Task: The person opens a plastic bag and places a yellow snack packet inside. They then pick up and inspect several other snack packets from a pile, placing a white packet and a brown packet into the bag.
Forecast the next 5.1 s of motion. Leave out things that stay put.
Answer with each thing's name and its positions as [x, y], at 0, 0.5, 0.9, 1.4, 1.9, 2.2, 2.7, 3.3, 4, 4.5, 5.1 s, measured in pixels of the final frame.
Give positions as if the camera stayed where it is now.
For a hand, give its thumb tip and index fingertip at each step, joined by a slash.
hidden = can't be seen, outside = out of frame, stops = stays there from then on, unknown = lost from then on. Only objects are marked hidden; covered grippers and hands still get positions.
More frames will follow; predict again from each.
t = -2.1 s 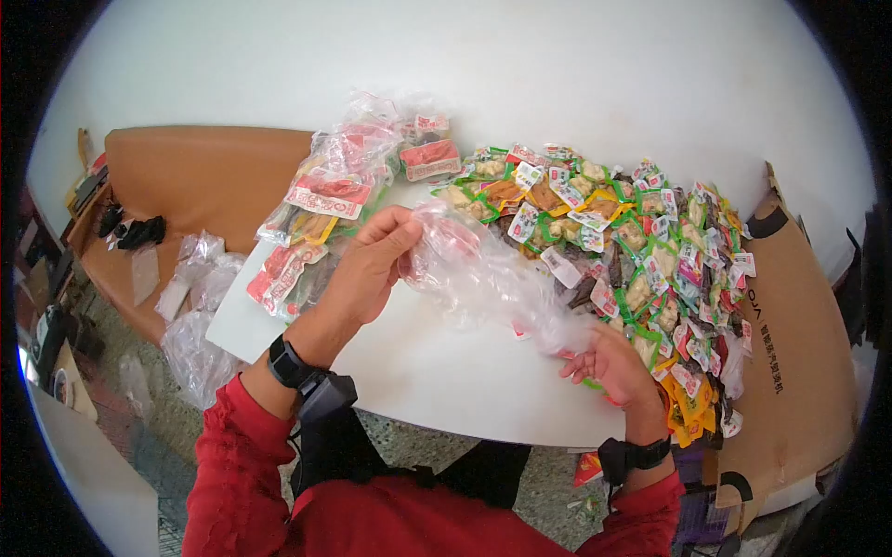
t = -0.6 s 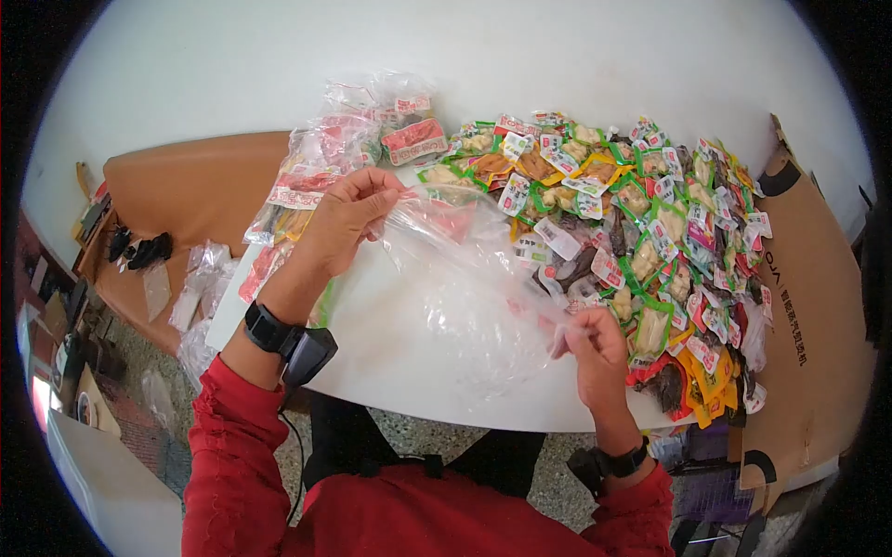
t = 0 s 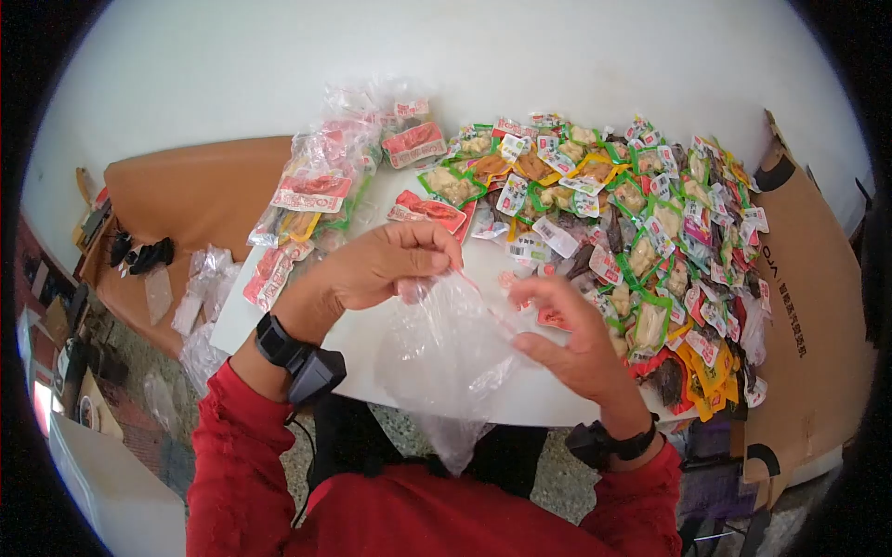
clear plastic zip bag: [449, 362] [430, 367] [444, 377] [440, 334] [439, 329] [455, 358] stops
yellow snack packet: [534, 163] [534, 163] [534, 163] [512, 149] [524, 131] [504, 263] [466, 289] [462, 296] [464, 294] [469, 292] [477, 290]
left hand: [450, 261]/[454, 264] [451, 292]/[469, 273] [483, 311]/[480, 306] [472, 283]/[469, 278] [466, 279]/[471, 270] [465, 257]/[473, 266] [462, 257]/[468, 259] [467, 264]/[472, 266] [452, 248]/[470, 257] [461, 265]/[472, 263] [469, 269]/[480, 265]
right hand: [531, 321]/[538, 285] [505, 326]/[492, 321] [521, 307]/[511, 299] [501, 156]/[504, 145] [528, 106]/[534, 108] [499, 208]/[501, 209] [495, 249]/[477, 259] [502, 250]/[487, 264] [501, 250]/[479, 258] [508, 247]/[486, 254] [515, 245]/[493, 251]

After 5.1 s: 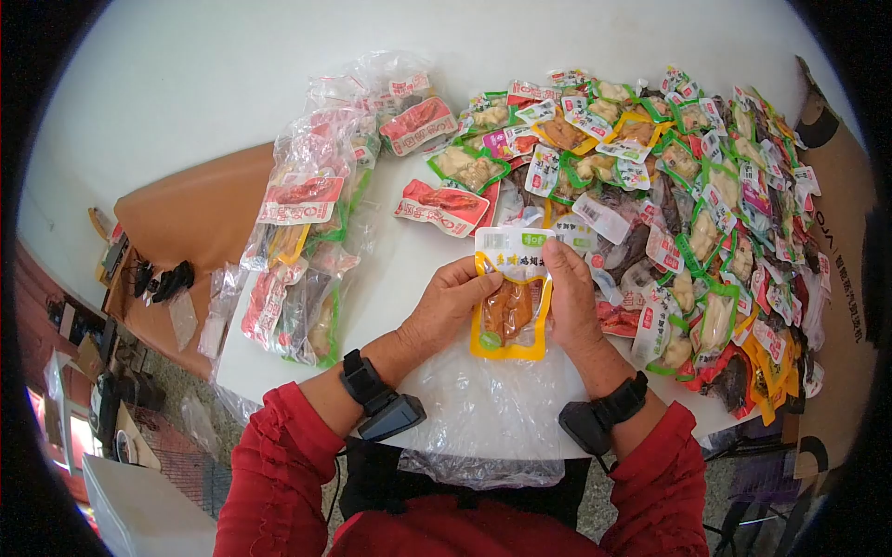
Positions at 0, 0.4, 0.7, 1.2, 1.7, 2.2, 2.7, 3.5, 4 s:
yellow snack packet: [510, 295] [512, 295] [512, 296] [513, 294] [506, 280] [503, 270] [517, 269] [508, 297] [512, 295]
left hand: [496, 277]/[511, 268] [491, 276]/[509, 270] [491, 280]/[508, 270] [489, 285]/[508, 273] [486, 269]/[505, 264] [463, 247]/[490, 246] [495, 262]/[502, 250] [483, 258]/[506, 265] [489, 266]/[507, 270]
right hand: [554, 239]/[526, 249] [553, 240]/[526, 247] [553, 240]/[527, 247] [558, 239]/[529, 244] [556, 239]/[536, 242] [518, 265]/[513, 261] [531, 256]/[515, 249] [539, 259]/[523, 262] [538, 261]/[528, 252]

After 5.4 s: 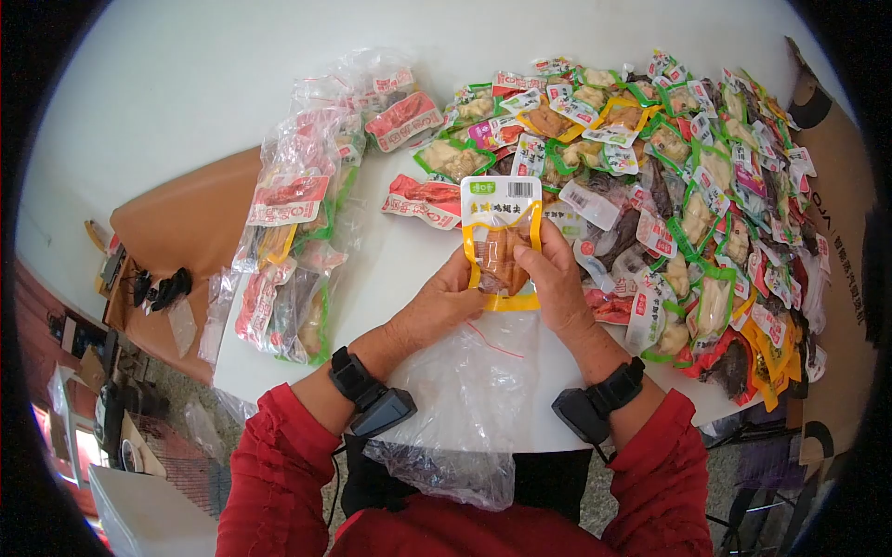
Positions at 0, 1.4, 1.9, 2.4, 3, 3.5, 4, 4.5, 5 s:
clear plastic zip bag: [460, 409] [460, 409] [460, 409] [460, 409] [460, 409] [512, 390] [506, 391] [462, 393] [449, 394]
yellow snack packet: [502, 245] [508, 258] [509, 261] [510, 261] [540, 233] [539, 226] [537, 231] [484, 319] [466, 364]
left hand: [491, 297]/[500, 245] [482, 257]/[504, 265] [487, 261]/[504, 267] [486, 267]/[497, 275] [489, 282]/[494, 281] [480, 304]/[503, 294] [474, 316]/[497, 302] [478, 290]/[484, 278] [474, 275]/[471, 267]
right hand: [519, 246]/[513, 231] [543, 231]/[518, 242] [544, 229]/[522, 245] [544, 221]/[530, 229] [576, 208]/[568, 213] [572, 210]/[576, 210] [572, 217]/[579, 197] [516, 268]/[495, 247] [494, 315]/[480, 312]

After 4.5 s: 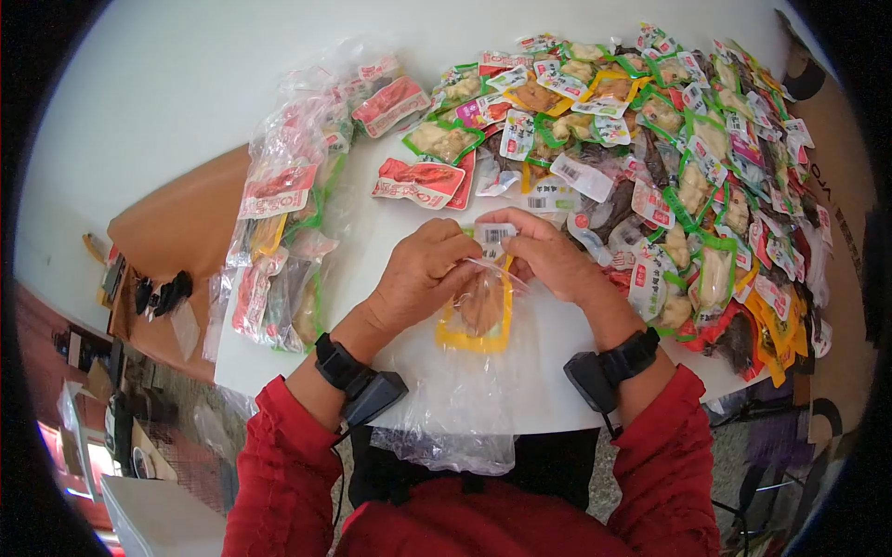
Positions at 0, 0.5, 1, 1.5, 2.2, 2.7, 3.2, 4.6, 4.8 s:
clear plastic zip bag: [457, 373] [450, 375] [485, 366] [478, 352] [491, 361] [476, 387] stops
yellow snack packet: [478, 297] [463, 344] [489, 364] stops
green snack packet with white label: [443, 141] [443, 141] [443, 141] [443, 141] [445, 122] [463, 221] [492, 258] [508, 251] [509, 251]
left hand: [470, 267]/[475, 254] [465, 252]/[461, 244] [462, 256]/[459, 243] [454, 243]/[456, 232] [472, 232]/[481, 226] [437, 212]/[461, 225] [476, 246]/[486, 246] [489, 236]/[502, 229] [490, 234]/[503, 227]
right hand: [508, 244]/[486, 223] [488, 292]/[474, 290] [491, 286]/[478, 283] [469, 152]/[472, 149] [482, 93]/[490, 94] [516, 247]/[530, 250] [507, 240]/[516, 254] [535, 222]/[518, 225] [536, 221]/[518, 225]

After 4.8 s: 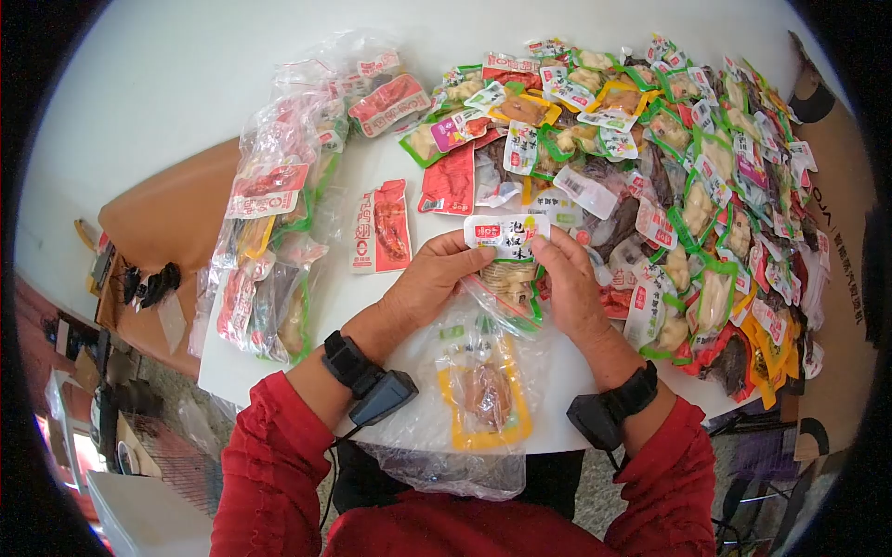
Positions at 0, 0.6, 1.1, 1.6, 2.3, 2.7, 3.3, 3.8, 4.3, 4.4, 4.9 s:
left hand: [489, 251]/[503, 242] [484, 240]/[501, 240] [486, 244]/[502, 244] [482, 240]/[492, 243] [484, 241]/[495, 245] [478, 233]/[496, 243] [470, 228]/[492, 234] [488, 246]/[497, 238] [473, 234]/[493, 235] [473, 231]/[494, 235] [469, 233]/[486, 231]
right hand: [538, 238]/[519, 241] [536, 239]/[520, 242] outside unknown

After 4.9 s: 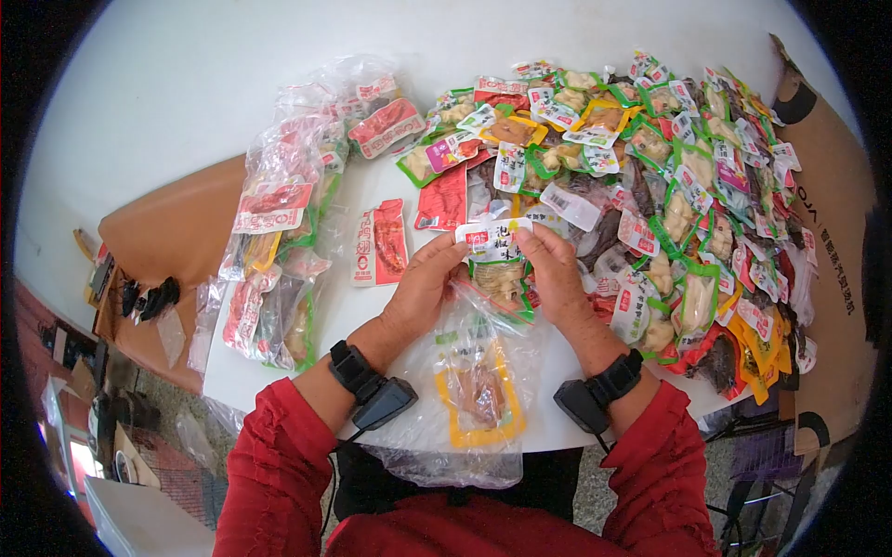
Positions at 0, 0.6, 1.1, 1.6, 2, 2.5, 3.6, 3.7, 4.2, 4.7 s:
green snack packet with white label: [496, 265] [498, 265] [498, 265] [500, 265] [504, 260] [490, 233] [482, 253] [485, 257] [489, 262] [489, 265]
left hand: [461, 246]/[478, 245] [464, 248]/[474, 251] [466, 250]/[480, 248] [462, 243]/[477, 249] [483, 260]/[494, 250] [488, 268]/[496, 248] [463, 241]/[474, 247] [461, 244]/[473, 253] [456, 239]/[474, 263] [457, 240]/[475, 263]
right hand: [523, 232]/[508, 240] [523, 230]/[510, 239] [523, 231]/[507, 237] [524, 232]/[507, 236] [532, 225]/[514, 229] [528, 226]/[520, 215] [495, 262]/[488, 249] [497, 257]/[487, 246] [516, 242]/[503, 239] [515, 237]/[500, 235]

